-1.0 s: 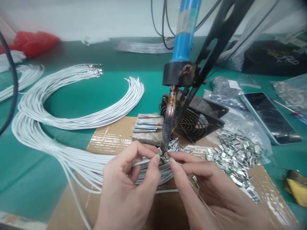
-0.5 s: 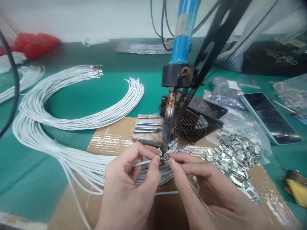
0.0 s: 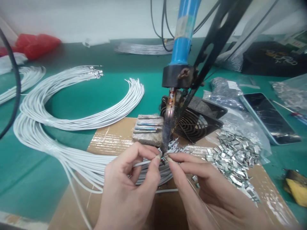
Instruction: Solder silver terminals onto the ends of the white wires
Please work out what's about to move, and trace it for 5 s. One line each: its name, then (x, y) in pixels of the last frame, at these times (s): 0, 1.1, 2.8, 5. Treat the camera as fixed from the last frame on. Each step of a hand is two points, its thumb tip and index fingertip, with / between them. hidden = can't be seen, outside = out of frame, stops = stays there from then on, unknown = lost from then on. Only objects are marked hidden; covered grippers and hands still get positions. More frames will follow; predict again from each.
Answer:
white wire: (141, 164) (141, 164) (148, 197) (142, 167)
small silver terminal: (164, 158) (165, 158) (175, 187) hidden
thin solder wire: (198, 197) (199, 197) (220, 229) hidden
left hand: (156, 157)/(160, 167) (154, 158)/(158, 167) (158, 188)/(164, 198) (154, 161)/(156, 167)
right hand: (187, 172)/(175, 169) (172, 167)/(173, 172) (186, 177)/(179, 200) unknown

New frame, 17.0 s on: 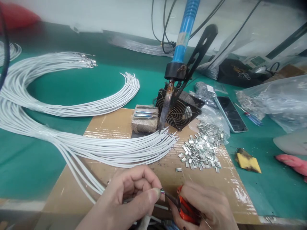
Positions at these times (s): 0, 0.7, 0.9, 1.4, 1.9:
white wire: (138, 197) (139, 195) (139, 192) (144, 175) (145, 177)
thin solder wire: (204, 218) (196, 215) (197, 214) hidden hidden
red-handled scissors: (184, 206) (181, 201) (182, 201) (206, 194) (279, 173)
left hand: (172, 187)/(158, 197) (173, 185)/(162, 192) (174, 183)/(163, 190) (159, 163)/(154, 173) (170, 167)/(161, 177)
right hand: (176, 197)/(192, 219) (175, 190)/(182, 213) (178, 187)/(185, 210) unknown

